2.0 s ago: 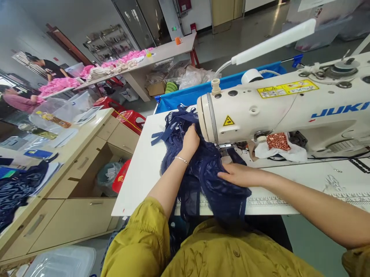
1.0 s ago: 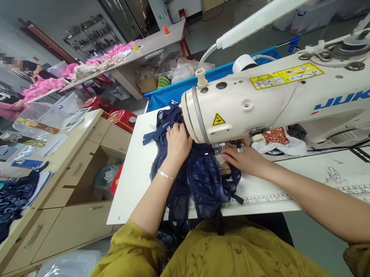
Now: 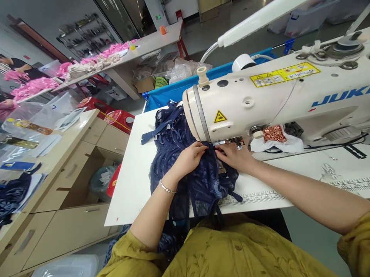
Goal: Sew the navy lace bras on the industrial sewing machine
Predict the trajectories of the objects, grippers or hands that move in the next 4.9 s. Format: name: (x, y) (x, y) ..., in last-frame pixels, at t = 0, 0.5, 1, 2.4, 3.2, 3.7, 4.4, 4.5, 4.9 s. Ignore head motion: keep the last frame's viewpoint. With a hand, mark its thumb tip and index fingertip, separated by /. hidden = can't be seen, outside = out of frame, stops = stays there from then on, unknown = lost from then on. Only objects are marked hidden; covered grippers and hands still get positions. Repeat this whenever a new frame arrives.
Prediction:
right hand: (217, 149)/(217, 147) (223, 144)/(221, 142) stops

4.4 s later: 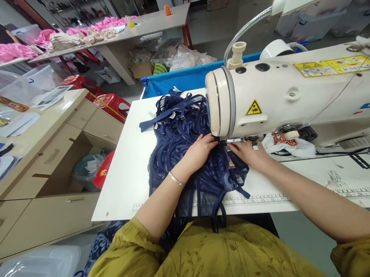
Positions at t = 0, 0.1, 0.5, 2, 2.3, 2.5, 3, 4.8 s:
right hand: (229, 143)/(229, 142) (229, 143)/(229, 142) (229, 143)/(228, 141) (230, 143)/(229, 142) (229, 143)/(229, 142) (229, 143)/(229, 142) (229, 143)/(229, 140) (233, 147)/(237, 149)

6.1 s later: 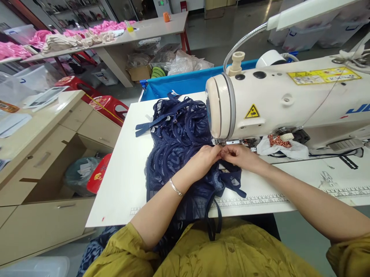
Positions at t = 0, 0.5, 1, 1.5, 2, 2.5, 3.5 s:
navy lace bra: (207, 180) (206, 178) (206, 179) (206, 177) (206, 179) (208, 178) (200, 185)
left hand: (221, 156)/(222, 155) (217, 154)/(219, 148) (217, 154)/(220, 147) (218, 153)/(220, 147) (217, 153)/(220, 146) (217, 153)/(220, 146) (216, 148)/(219, 146)
right hand: (220, 156)/(223, 159) (229, 145)/(227, 144) (225, 144)/(229, 147) (225, 144)/(229, 147) (239, 192)/(248, 196) (230, 148)/(222, 146) (233, 193)/(237, 194)

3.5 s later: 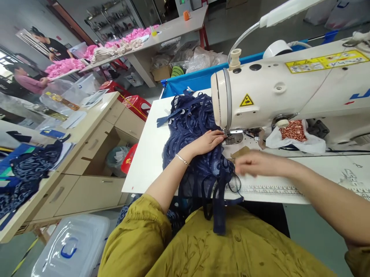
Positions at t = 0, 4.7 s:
right hand: (232, 176)/(238, 179) (231, 150)/(224, 144)

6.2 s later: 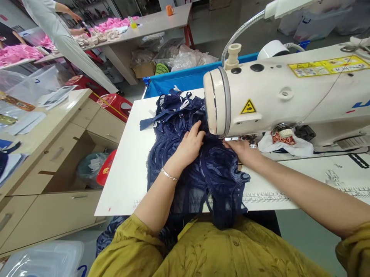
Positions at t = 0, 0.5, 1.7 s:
left hand: (201, 142)/(207, 136) (214, 150)/(214, 143) (207, 149)/(220, 145)

